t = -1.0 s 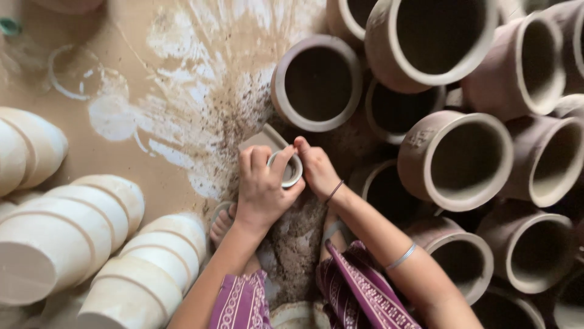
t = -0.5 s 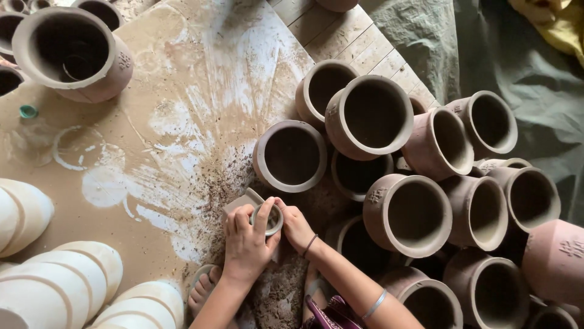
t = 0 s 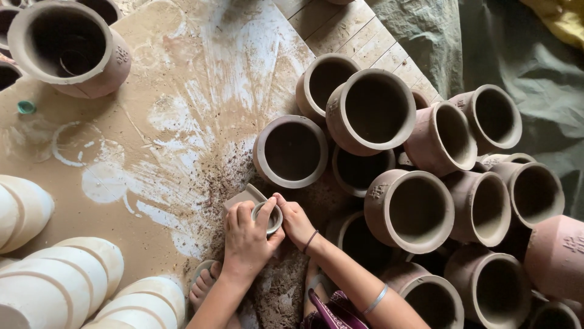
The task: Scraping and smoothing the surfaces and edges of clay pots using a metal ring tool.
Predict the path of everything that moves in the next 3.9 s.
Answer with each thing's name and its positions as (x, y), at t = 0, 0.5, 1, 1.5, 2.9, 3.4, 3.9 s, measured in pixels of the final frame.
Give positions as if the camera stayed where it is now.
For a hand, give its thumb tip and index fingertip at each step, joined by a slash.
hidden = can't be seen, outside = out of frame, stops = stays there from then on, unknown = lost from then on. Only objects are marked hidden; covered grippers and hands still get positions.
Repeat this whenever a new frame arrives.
metal ring tool: (266, 218) (246, 241) (230, 255) (240, 248) (223, 225) (276, 214) (263, 224)
small angular clay pot: (254, 208) (256, 219) (257, 223) (258, 220) (262, 226) (269, 224) (262, 223)
left hand: (280, 228)/(271, 198) (261, 246)/(249, 219) (247, 261)/(233, 231) (253, 260)/(238, 231) (224, 230)/(224, 208) (287, 222)/(275, 195) (275, 233)/(265, 208)
right hand: (279, 197)/(267, 216) (277, 196)/(273, 217) (280, 194)/(275, 216) (272, 204)/(269, 215) (276, 215)/(274, 229) (295, 204)/(272, 221) (291, 206)/(277, 229)

